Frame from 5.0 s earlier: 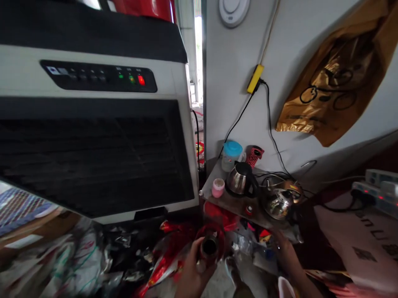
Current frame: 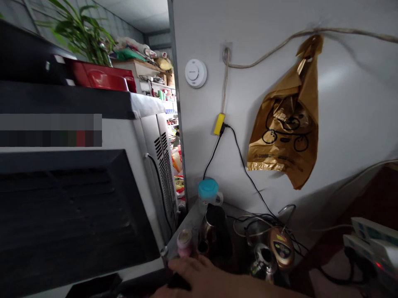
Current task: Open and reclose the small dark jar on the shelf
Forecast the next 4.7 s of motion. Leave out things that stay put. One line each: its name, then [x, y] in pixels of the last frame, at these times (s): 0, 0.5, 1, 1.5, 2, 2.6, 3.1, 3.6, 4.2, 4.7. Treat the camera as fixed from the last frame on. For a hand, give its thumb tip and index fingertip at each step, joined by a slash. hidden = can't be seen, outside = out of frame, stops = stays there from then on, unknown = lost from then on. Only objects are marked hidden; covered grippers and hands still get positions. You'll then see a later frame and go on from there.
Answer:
small dark red jar: hidden hidden outside outside [184, 273] [189, 250] [188, 249] [191, 245] stops
round black jar lid: hidden hidden [190, 284] [189, 281] [240, 234] [262, 240] [259, 238] [257, 243] stops
gold plastic bag: [287, 128] [281, 130] [277, 144] stops

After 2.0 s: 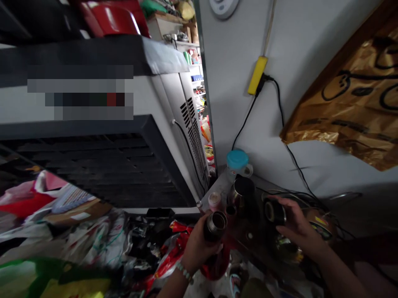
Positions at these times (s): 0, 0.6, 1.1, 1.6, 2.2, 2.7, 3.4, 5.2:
small dark red jar: [214, 227] [218, 210] [218, 209] [220, 207] [221, 207] [221, 207] [221, 208] hidden
round black jar lid: [274, 212] [303, 223] [299, 220] [294, 223] [293, 222] [292, 223] [288, 224] hidden
left hand: [220, 240]/[213, 217] [215, 221]/[218, 204] [210, 220]/[216, 203] stops
right hand: [279, 224]/[280, 204] [307, 234]/[307, 215] [302, 229]/[301, 211] [297, 233]/[296, 214] [297, 231]/[294, 213] [295, 232]/[292, 214] [292, 233]/[288, 215] [218, 238]/[215, 208]

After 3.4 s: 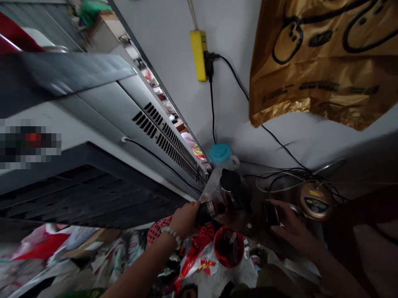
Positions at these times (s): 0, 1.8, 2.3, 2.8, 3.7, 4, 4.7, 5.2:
small dark red jar: [206, 213] hidden hidden [242, 204] [256, 160] [260, 160] [258, 157] [257, 157]
round black jar lid: [272, 214] hidden hidden [243, 186] [259, 147] stops
right hand: [275, 224]/[272, 204] [185, 261]/[180, 226] [208, 252]/[197, 231] [235, 205]/[241, 169] [264, 151]/[249, 133] [256, 145]/[262, 135] [256, 143]/[263, 132] [256, 150]/[252, 133]

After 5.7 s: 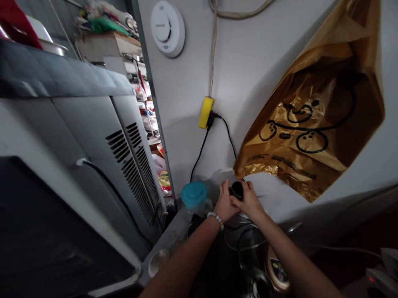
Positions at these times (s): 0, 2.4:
small dark red jar: [234, 195] [225, 214]
round black jar lid: [238, 189] [229, 203]
steel kettle with black lid: [195, 227] [199, 247]
left hand: [242, 207]/[229, 179] outside/[171, 282]
right hand: [233, 197]/[237, 181] [198, 250]/[193, 232]

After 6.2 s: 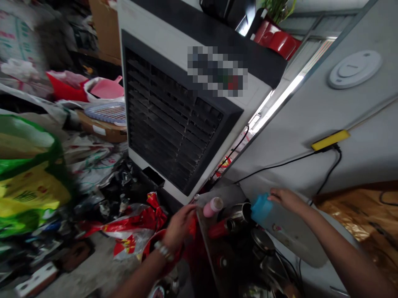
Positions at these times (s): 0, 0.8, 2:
left hand: [195, 209]/[196, 208] [263, 204]/[262, 197] [260, 201]/[255, 199]

